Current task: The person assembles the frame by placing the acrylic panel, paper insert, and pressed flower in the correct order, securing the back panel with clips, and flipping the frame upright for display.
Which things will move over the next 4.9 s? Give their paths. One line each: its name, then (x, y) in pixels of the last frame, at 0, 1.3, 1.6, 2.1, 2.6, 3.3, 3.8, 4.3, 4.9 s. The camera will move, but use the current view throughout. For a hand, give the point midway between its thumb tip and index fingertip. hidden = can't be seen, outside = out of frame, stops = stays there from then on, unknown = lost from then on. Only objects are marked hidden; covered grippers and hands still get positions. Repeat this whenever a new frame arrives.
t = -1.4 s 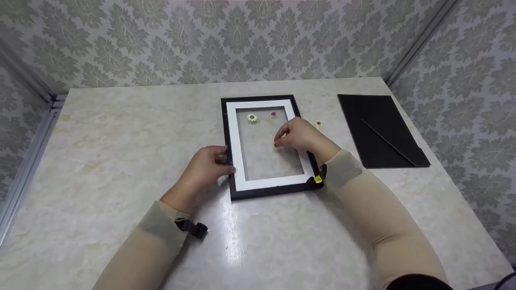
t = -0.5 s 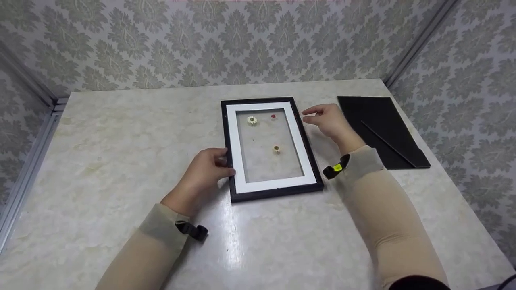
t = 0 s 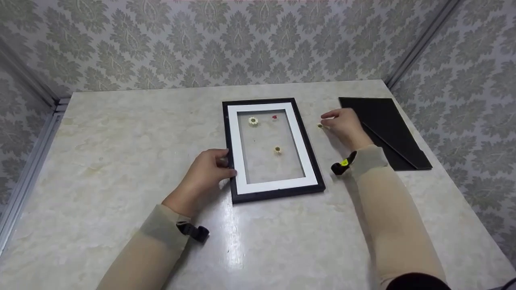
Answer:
white pressed daisy: (319, 126) (319, 124) (320, 122) (310, 116) (277, 122) (258, 141) stops
right hand: (316, 119) (319, 123) (321, 120) (308, 113) (276, 118) (257, 136) (255, 137) (267, 122) (307, 111)

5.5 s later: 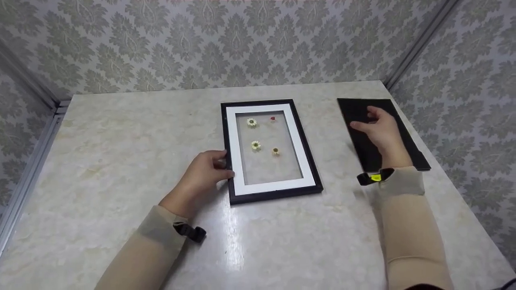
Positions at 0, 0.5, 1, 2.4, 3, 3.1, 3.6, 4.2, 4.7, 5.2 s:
black back panel with stand: (382, 134) (382, 134) (381, 134) (352, 112) (301, 122) (294, 127) (276, 137) (272, 143) stops
right hand: (355, 113) (385, 129) (393, 137) (378, 110) (327, 119) (320, 122) (304, 130) (297, 134) (296, 136) (292, 143)

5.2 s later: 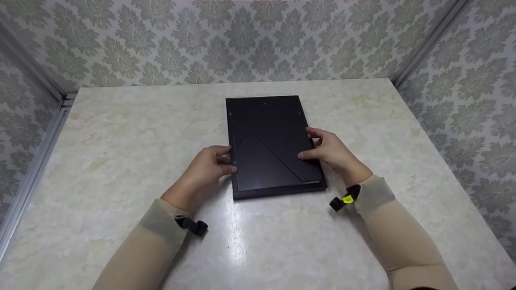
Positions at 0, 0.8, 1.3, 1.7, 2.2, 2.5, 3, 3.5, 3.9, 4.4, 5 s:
right hand: (297, 140) (295, 143) (296, 141) (303, 137) (306, 145) (306, 145) (309, 150) stops

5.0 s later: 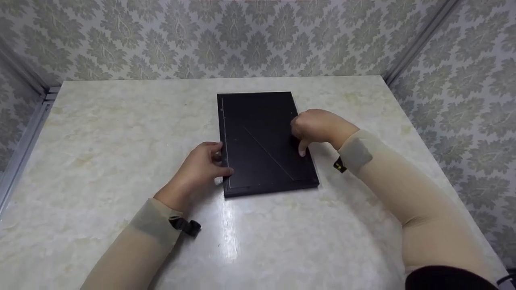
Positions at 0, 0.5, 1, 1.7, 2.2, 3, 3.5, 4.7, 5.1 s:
right hand: (299, 149) (272, 144) (232, 141) (231, 141) (231, 141) (233, 141) (234, 139) (286, 118) (285, 122)

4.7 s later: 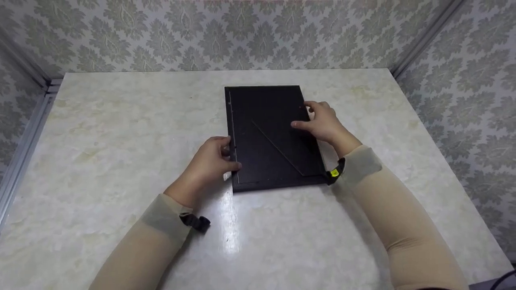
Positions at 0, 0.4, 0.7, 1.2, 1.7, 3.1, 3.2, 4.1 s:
left hand: (233, 150) (231, 149) (231, 149) (232, 149) (232, 149) (230, 124) (231, 122) (234, 121)
right hand: (293, 112) (292, 116) (292, 117) (292, 118) (291, 119) (300, 127) stops

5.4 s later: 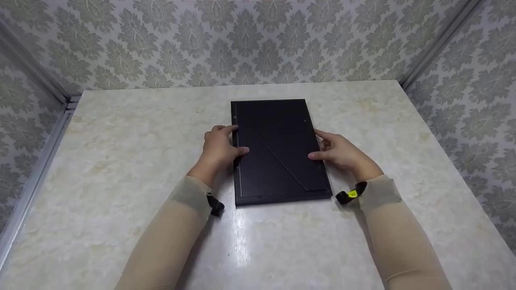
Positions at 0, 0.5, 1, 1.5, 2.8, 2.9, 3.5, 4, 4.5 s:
right hand: (305, 140) (306, 141) (306, 140) (305, 140) (282, 140) (276, 142) (270, 143) (270, 140) (272, 135)

